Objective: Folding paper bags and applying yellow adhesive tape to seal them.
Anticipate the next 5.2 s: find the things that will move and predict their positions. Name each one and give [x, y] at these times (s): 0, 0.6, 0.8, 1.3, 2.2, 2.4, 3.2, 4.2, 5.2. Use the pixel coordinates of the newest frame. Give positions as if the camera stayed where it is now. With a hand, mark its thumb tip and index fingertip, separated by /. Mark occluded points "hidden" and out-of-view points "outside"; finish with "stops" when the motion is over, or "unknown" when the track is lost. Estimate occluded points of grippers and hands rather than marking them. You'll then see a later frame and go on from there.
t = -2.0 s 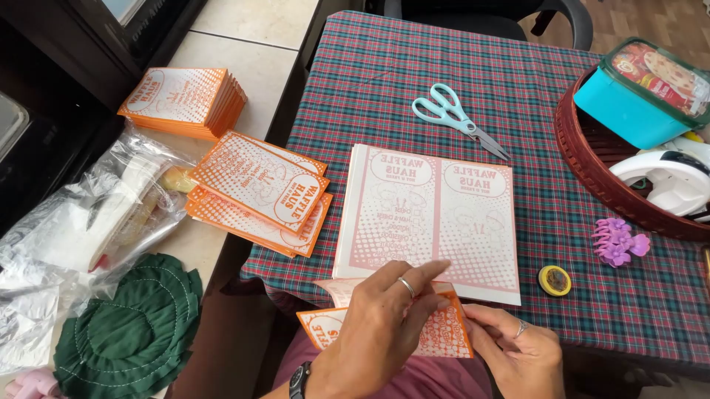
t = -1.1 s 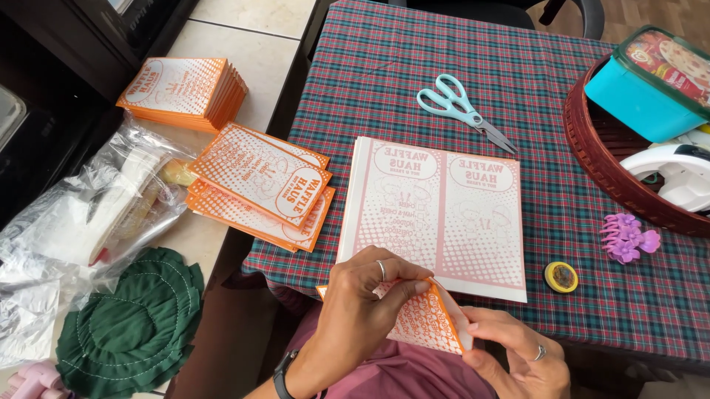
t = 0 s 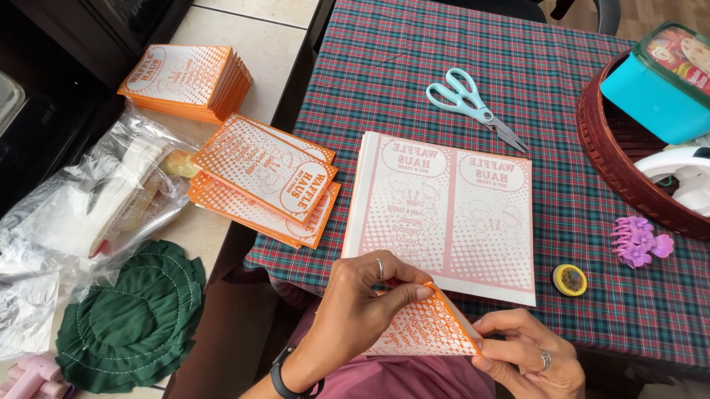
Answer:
folded orange Waffle Haus paper bag: [410, 325] [414, 321] [424, 316] [435, 205] stops
small yellow tape roll: [570, 280] [570, 280] [570, 280] [570, 280] [570, 280] [570, 280] [570, 280] [526, 267] [459, 215]
left hand: [430, 289]/[426, 286] [424, 288]/[422, 287] [434, 286]/[431, 285] [396, 269]/[401, 265] [401, 271]/[400, 266] [405, 256]/[391, 270] [402, 260]/[412, 245] [402, 259]/[412, 246] [407, 272]/[448, 263]
right hand: [475, 358]/[474, 349] [466, 342]/[484, 313] [480, 326]/[497, 308] [468, 274]/[470, 279] [471, 278]/[456, 271] [471, 278]/[456, 270] [547, 266]/[553, 258] [529, 269]/[526, 267] [457, 228]/[462, 213]

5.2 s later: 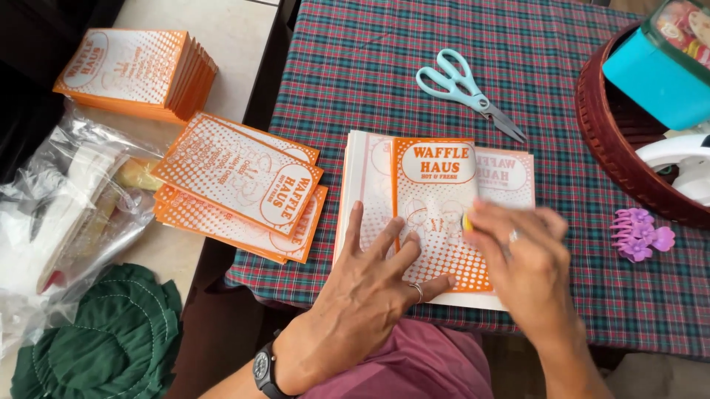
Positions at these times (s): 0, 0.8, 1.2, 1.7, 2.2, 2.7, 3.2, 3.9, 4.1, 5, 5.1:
folded orange Waffle Haus paper bag: [439, 214] [441, 214] [444, 219] [448, 219] [448, 225] [439, 237] [253, 147] [254, 186] stops
unfolded printed Waffle Haus paper sheet: [505, 186] [505, 186] [505, 186] [505, 186] [505, 186] [505, 186] [505, 186] [505, 186] [505, 186] [461, 236] [461, 236]
small yellow tape roll: [467, 223] [498, 270] [440, 293] [481, 268] [464, 224] [582, 272] stops
left hand: [412, 289]/[457, 279] [412, 279]/[421, 235] [409, 286]/[422, 240] [402, 280]/[434, 266] [414, 287]/[424, 242] [444, 356]/[428, 285] [176, 174]/[197, 199] [341, 281]/[326, 241] [368, 310]/[349, 262] [375, 302]/[355, 281] [375, 303]/[356, 280]
right hand: [463, 236]/[469, 220] [493, 286]/[496, 271] [432, 301]/[437, 292] [479, 285]/[480, 262] [452, 233]/[464, 228] [571, 264]/[581, 257] [563, 261]/[586, 257] [539, 303]/[568, 265] [521, 319]/[554, 274] [519, 306]/[543, 282] [518, 306]/[544, 282]

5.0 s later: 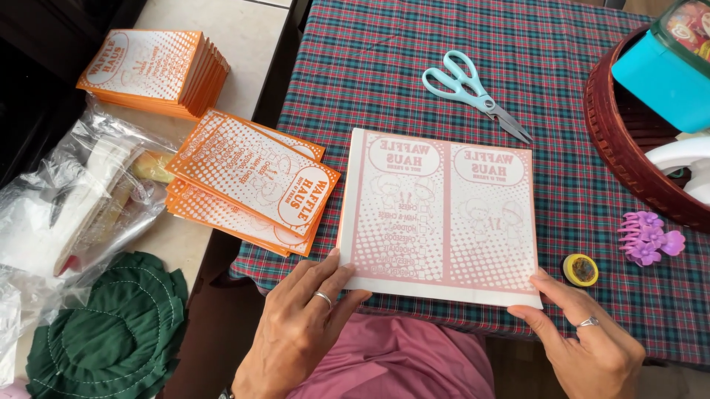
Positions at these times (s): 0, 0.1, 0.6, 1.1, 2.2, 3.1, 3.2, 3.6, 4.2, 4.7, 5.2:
left hand: [369, 291]/[349, 269] [369, 292]/[350, 269] [368, 296]/[346, 256] [364, 290]/[351, 269] [367, 288]/[349, 269] [427, 294]/[413, 275] [425, 285]/[415, 288] [441, 287]/[419, 286] [403, 280]/[416, 290] [418, 278]/[418, 290] [392, 287]/[399, 280]
right hand: [514, 302]/[538, 277] [514, 301]/[539, 277] [525, 307]/[541, 282] [519, 307]/[534, 289] [517, 304]/[531, 292] [522, 296]/[526, 287] [523, 293]/[526, 288] [526, 295]/[530, 292] [516, 293]/[525, 283] [459, 280]/[461, 283] [440, 285]/[443, 284]

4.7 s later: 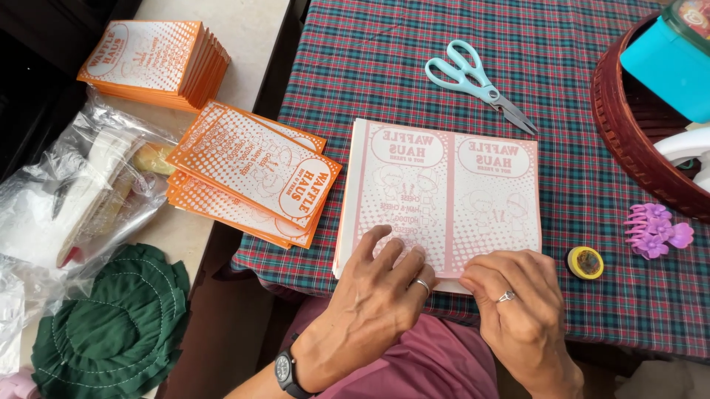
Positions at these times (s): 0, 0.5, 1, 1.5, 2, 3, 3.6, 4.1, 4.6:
left hand: [421, 270]/[421, 282] [395, 279]/[402, 272] [359, 267]/[349, 263] [358, 259]/[343, 270] [358, 260]/[342, 269] [345, 261]/[373, 267] [389, 305]/[409, 271] [397, 296]/[455, 274] [398, 295]/[458, 273]
right hand: [463, 272]/[464, 275] [444, 277]/[446, 276] [446, 282]/[449, 276] [447, 279]/[455, 280] [449, 278]/[455, 281] [448, 278]/[455, 277] [450, 275]/[469, 275] [475, 278]/[479, 276] [498, 284]/[499, 274]

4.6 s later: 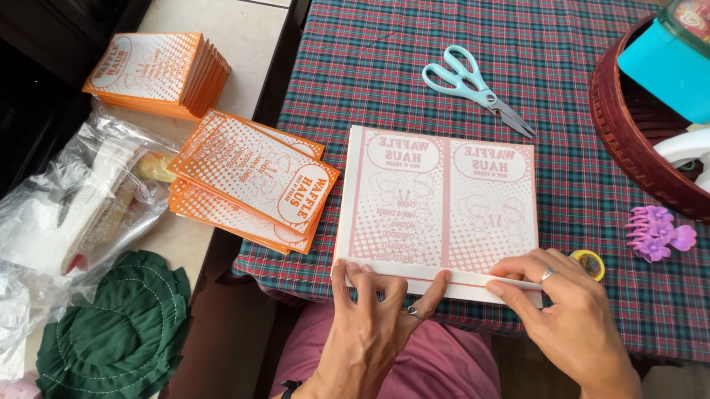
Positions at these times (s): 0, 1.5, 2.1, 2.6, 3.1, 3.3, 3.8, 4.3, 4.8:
small yellow tape roll: [588, 265] [603, 270] [500, 288] [463, 291] [480, 282] [435, 281] [381, 272] [418, 270] [394, 265]
left hand: [393, 296]/[452, 274] [386, 299]/[445, 274] [392, 305]/[445, 272] [392, 304]/[439, 274] [376, 305]/[409, 279] [377, 309]/[407, 277] [415, 332]/[403, 273] [426, 302]/[416, 277] [394, 299]/[389, 276]
right hand: [492, 285]/[494, 275] [588, 266]/[610, 261] [487, 295]/[494, 283] [453, 303]/[460, 285] [470, 298]/[475, 277] [423, 297]/[429, 278] [389, 274]/[392, 234] [437, 293]/[435, 280] [438, 290]/[435, 279]

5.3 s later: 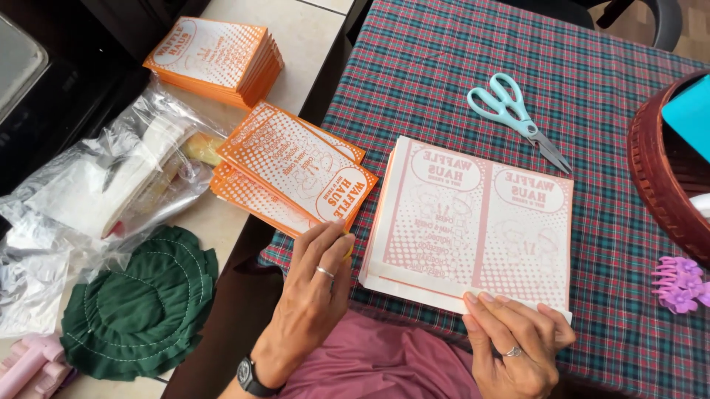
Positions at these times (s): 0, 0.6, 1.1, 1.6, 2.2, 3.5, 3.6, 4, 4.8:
unfolded printed Waffle Haus paper sheet: [476, 226] [476, 223] [476, 230] [470, 249] [468, 219] [474, 211] stops
left hand: [347, 256]/[353, 237] [391, 279]/[383, 281] [392, 284]/[372, 298] [390, 292]/[413, 277] [487, 309]/[467, 324] [520, 299]/[496, 296] [517, 299]/[496, 295] [515, 296]/[495, 291] [512, 297]/[506, 279]
right hand: [468, 307]/[469, 301] [467, 312]/[468, 296] [445, 295]/[459, 283] [471, 320]/[462, 313] [532, 321]/[539, 311] [546, 313]/[546, 314] [544, 313]/[545, 314] [539, 311]/[545, 314] [558, 333]/[546, 333]

